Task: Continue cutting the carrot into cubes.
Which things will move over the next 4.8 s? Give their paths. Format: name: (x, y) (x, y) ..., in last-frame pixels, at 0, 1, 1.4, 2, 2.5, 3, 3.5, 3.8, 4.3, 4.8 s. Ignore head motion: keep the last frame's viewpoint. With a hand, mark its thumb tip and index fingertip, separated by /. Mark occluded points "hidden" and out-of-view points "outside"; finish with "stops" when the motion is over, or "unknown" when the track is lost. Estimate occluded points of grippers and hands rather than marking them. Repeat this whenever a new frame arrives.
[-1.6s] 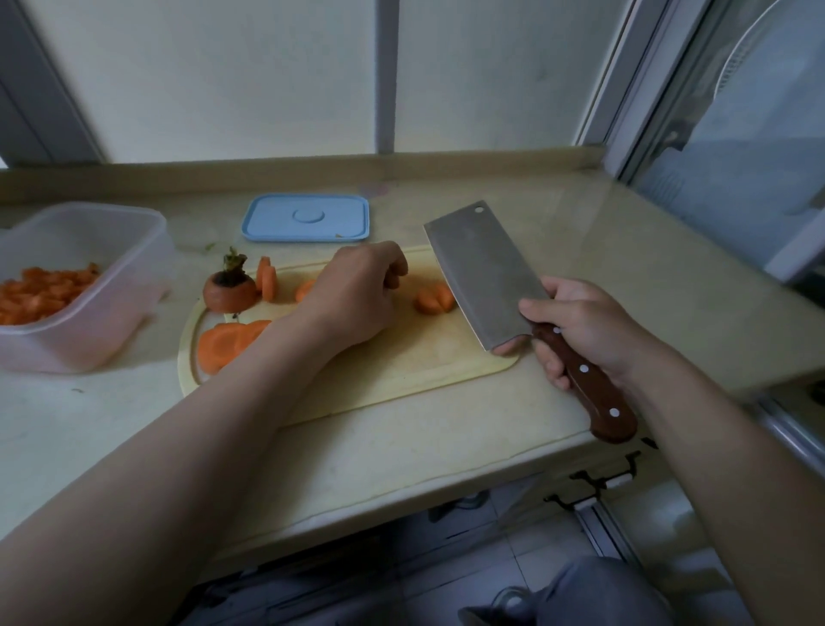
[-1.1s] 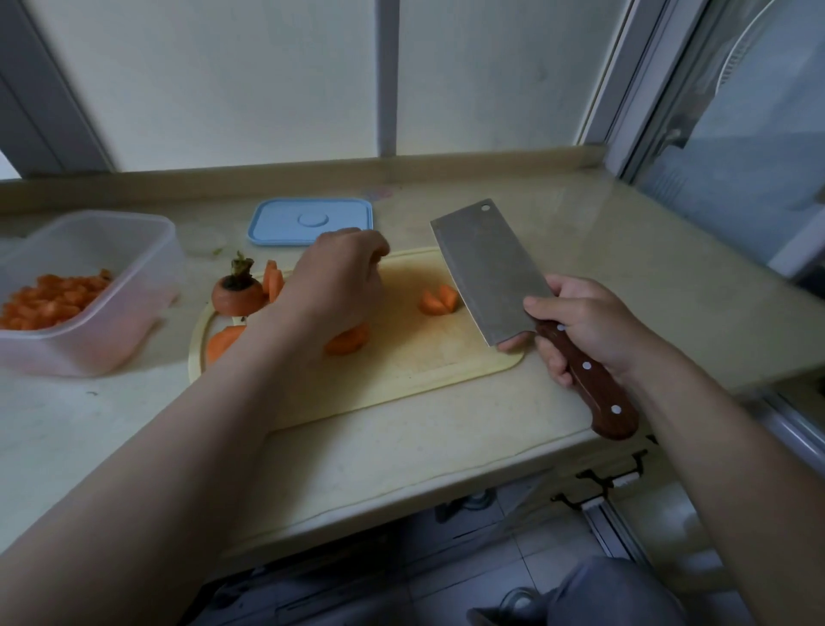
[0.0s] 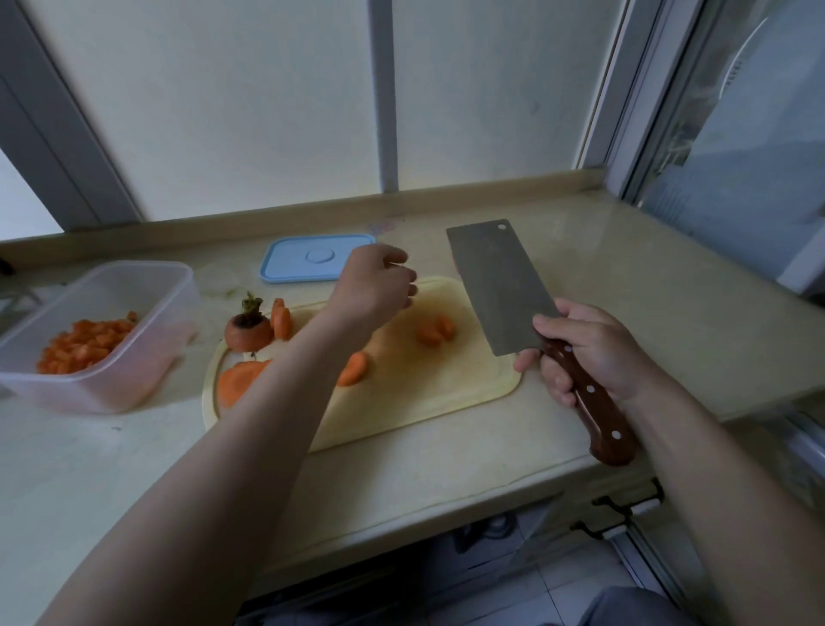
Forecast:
cleaver with wooden handle: (525, 319) (528, 317) (528, 316) (529, 316) (528, 315) (529, 312) (530, 312) (533, 309) (484, 328) (490, 321)
small carrot strips: hidden (400, 262) (368, 272) (445, 317) (426, 322) hidden hidden hidden hidden hidden
left hand: (398, 271)/(404, 258) (396, 261)/(403, 256) (354, 265)/(366, 268) (436, 316)/(453, 302) (417, 340)/(461, 310) (448, 333)/(451, 314) (444, 338)/(448, 317) (438, 339)/(438, 320) (443, 338)/(445, 322) (430, 342)/(441, 327)
right hand: (531, 318)/(518, 321) (535, 317)/(520, 317) (535, 318)/(522, 318) (538, 317)/(527, 319) (536, 315)/(526, 317) (538, 315)/(527, 315) (539, 314)/(528, 314) (543, 315)/(525, 309) (507, 329)/(477, 325) (506, 316)/(496, 319)

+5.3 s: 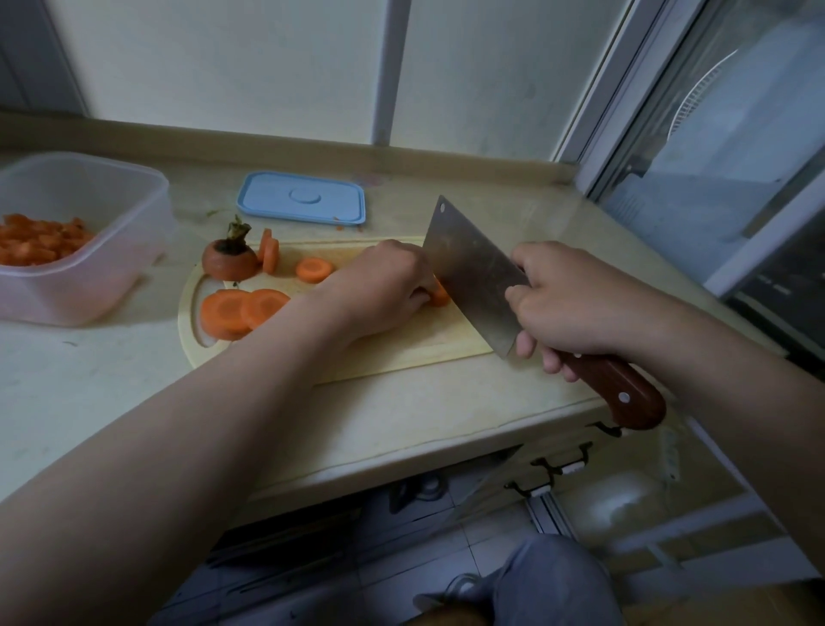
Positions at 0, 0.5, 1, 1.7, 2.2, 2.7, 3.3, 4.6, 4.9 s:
cleaver with wooden handle: (496, 294) (470, 284) (488, 297) (482, 290) (469, 297) (480, 270) (475, 287) (491, 270) (532, 286)
left hand: (427, 292)/(446, 289) (424, 294)/(438, 292) (420, 293)/(432, 293) (425, 293)/(435, 288) (425, 292)/(424, 288) (419, 288)/(425, 283) (413, 284)/(418, 283) (417, 286)/(413, 292) (423, 277)/(431, 252)
right hand: (517, 291)/(501, 286) (490, 291)/(485, 291) (502, 287)/(497, 288) (503, 294)/(497, 301) (488, 300)/(485, 308) (498, 269)/(496, 283) (496, 288)/(494, 303) (515, 272)/(499, 251) (544, 292)/(534, 296)

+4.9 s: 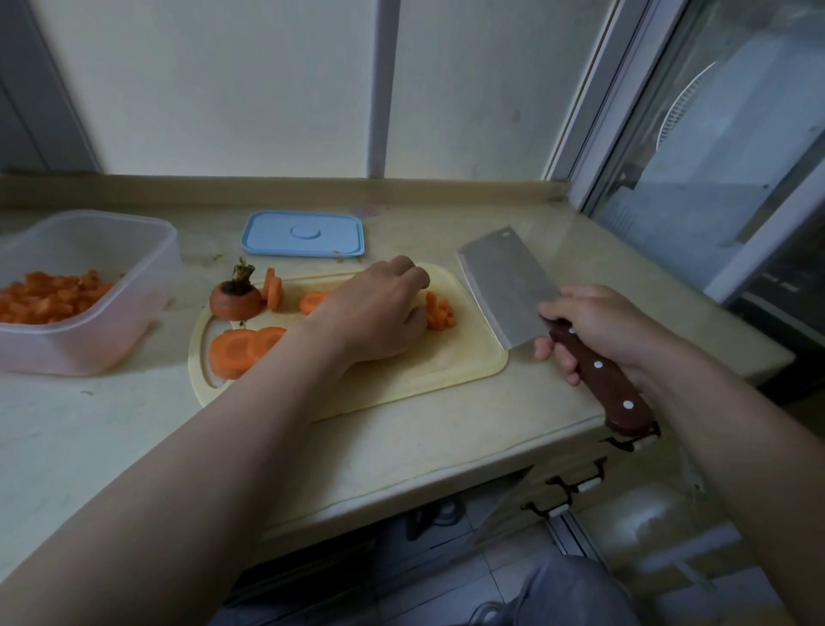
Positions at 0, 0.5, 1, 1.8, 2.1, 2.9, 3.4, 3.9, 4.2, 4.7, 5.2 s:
cleaver with wooden handle: (528, 307) (479, 342) (467, 334) (108, 271) (81, 282) (140, 276) (148, 278) (376, 242) (437, 293) (447, 301) (449, 299)
cut carrot pieces: (438, 312) (433, 312) (431, 298) (87, 212) (51, 242) (101, 217) hidden hidden hidden hidden hidden
round carrot slice: (272, 289) (272, 289) (272, 289) (272, 289) (272, 289) (272, 289) (272, 289) (272, 289) (279, 287) (291, 283) (302, 280)
left hand: (422, 305)/(429, 279) (429, 316)/(430, 299) (428, 304)/(436, 278) (83, 207)/(114, 175) (27, 240)/(63, 261) (92, 215)/(81, 164) (53, 240)/(40, 180) (155, 234)/(185, 211) (298, 292)/(315, 264) (281, 287)/(301, 257) (293, 275)/(306, 273)
right hand: (540, 312)/(532, 317) (486, 349)/(487, 350) (472, 338)/(475, 343) (135, 268)/(132, 277) (108, 283)/(102, 288) (172, 274)/(165, 276) (185, 275)/(170, 285) (394, 246)/(388, 249) (444, 297)/(453, 308) (449, 309)/(451, 311) (451, 309)/(454, 310)

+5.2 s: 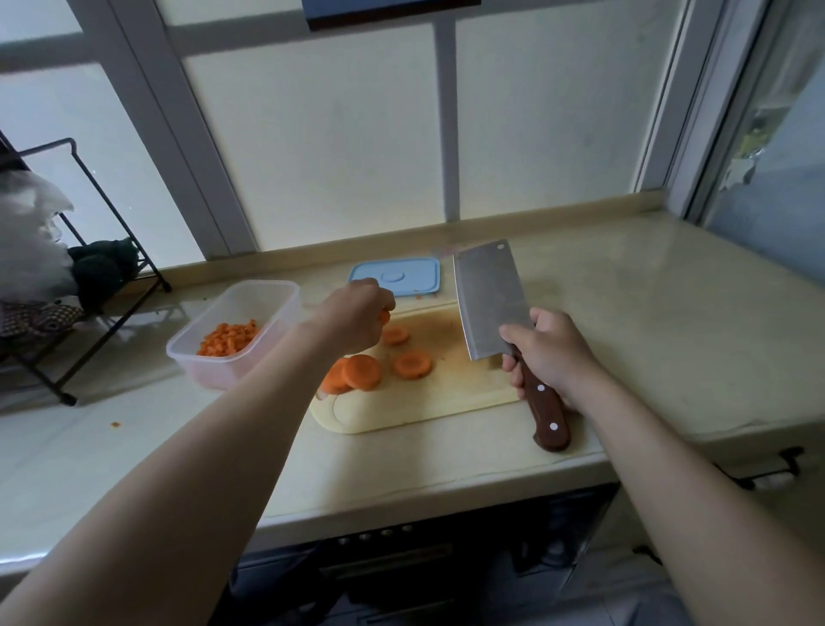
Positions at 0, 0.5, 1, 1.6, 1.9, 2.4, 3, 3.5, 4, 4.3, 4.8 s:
cleaver with wooden handle: (501, 325) (502, 325) (502, 324) (502, 324) (503, 322) (513, 320) (510, 320) (520, 325) (517, 336) (517, 336) (543, 347)
round carrot slice: (384, 316) (390, 325) (391, 321) (384, 314) (379, 313) (453, 339) (464, 344) (465, 345) (471, 343) (480, 339) (476, 337)
left hand: (376, 314)/(388, 311) (395, 343)/(405, 320) (396, 338)/(412, 312) (402, 332)/(396, 306) (393, 326)/(390, 308) (458, 343)/(447, 340) (454, 351)/(448, 354) (459, 363)/(470, 347) (469, 365)/(480, 347) (489, 358)/(479, 349) (472, 355)/(472, 353)
right hand: (505, 334)/(506, 334) (505, 332)/(504, 334) (506, 330)/(503, 332) (506, 330)/(504, 332) (507, 330)/(504, 331) (514, 325)/(515, 330) (515, 323)/(511, 328) (535, 333)/(521, 332) (533, 337)/(512, 303) (529, 339)/(514, 307) (544, 337)/(549, 338)

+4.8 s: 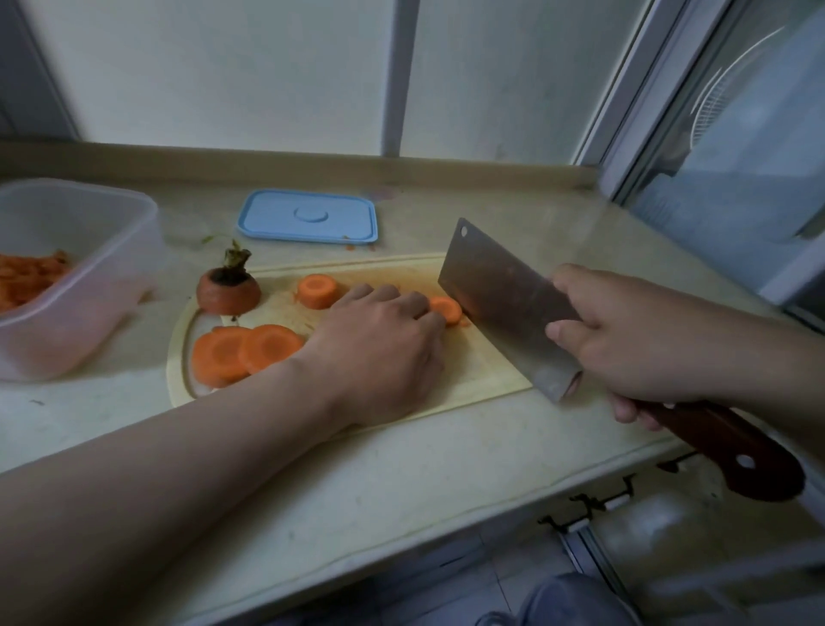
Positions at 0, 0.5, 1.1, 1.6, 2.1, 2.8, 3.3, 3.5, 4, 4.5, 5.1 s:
cleaver with wooden handle: (541, 330) (545, 330) (516, 316) (487, 294) (507, 316) (487, 294) (491, 308) (471, 298) (518, 300) (538, 292) (538, 294)
left hand: (445, 335)/(430, 329) (444, 340)/(437, 328) (442, 342)/(438, 328) (440, 346)/(437, 327) (436, 341)/(437, 327) (439, 343)/(441, 324) (436, 339)/(434, 323) (435, 343)/(434, 322) (435, 339)/(428, 323) (405, 218)/(402, 207) (462, 241)/(481, 240)
right hand: (547, 318)/(550, 319) (550, 311)/(557, 319) (523, 307)/(522, 292) (491, 284)/(495, 280) (511, 303)/(509, 289) (492, 278)/(489, 267) (496, 298)/(496, 295) (479, 291)/(479, 284) (526, 298)/(515, 302) (542, 294)/(541, 304) (541, 293)/(550, 303)

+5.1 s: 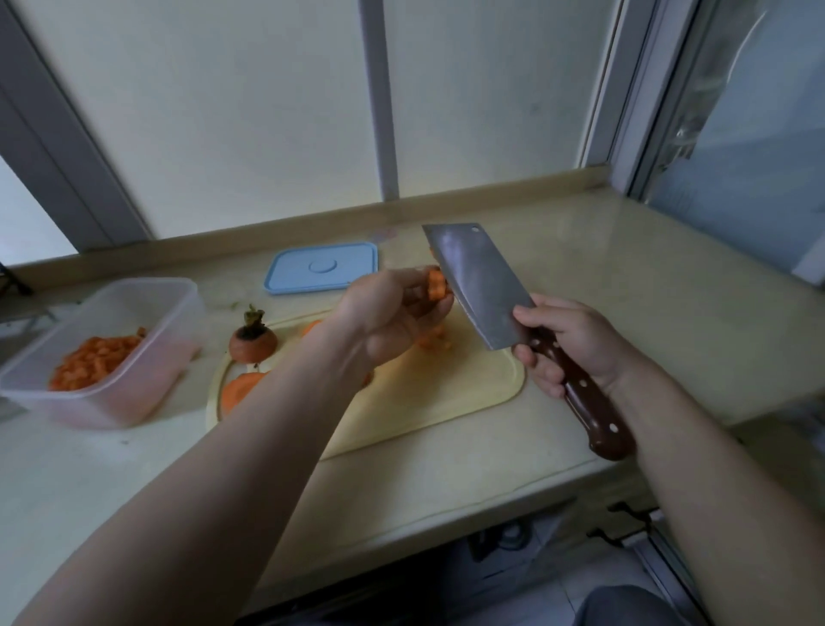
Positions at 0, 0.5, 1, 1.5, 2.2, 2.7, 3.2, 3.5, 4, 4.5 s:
cleaver with wooden handle: (505, 314) (511, 309) (511, 306) (513, 304) (513, 304) (513, 305) (511, 306) (505, 317) (522, 299) (542, 286)
small carrot strips: (437, 284) (411, 315) (412, 324) hidden hidden hidden hidden hidden hidden hidden
tiny carrot piece: hidden (442, 247) (443, 246) (446, 244) (445, 245) (446, 247) (440, 247) (464, 274) (504, 320) (504, 320)
left hand: (429, 277)/(446, 273) (401, 302)/(418, 291) (395, 339)/(441, 297) (418, 332)/(438, 321) (416, 347)/(433, 318) (403, 320)/(411, 293) (353, 296)/(370, 287) (397, 268)/(411, 262) (393, 305)/(391, 290) (397, 322)/(419, 310)
right hand: (509, 313)/(516, 321) (514, 307)/(526, 314) (515, 307)/(526, 313) (518, 303)/(530, 313) (517, 304)/(533, 314) (518, 305)/(532, 315) (517, 306)/(529, 315) (512, 315)/(522, 325) (526, 297)/(539, 317) (541, 284)/(546, 300)

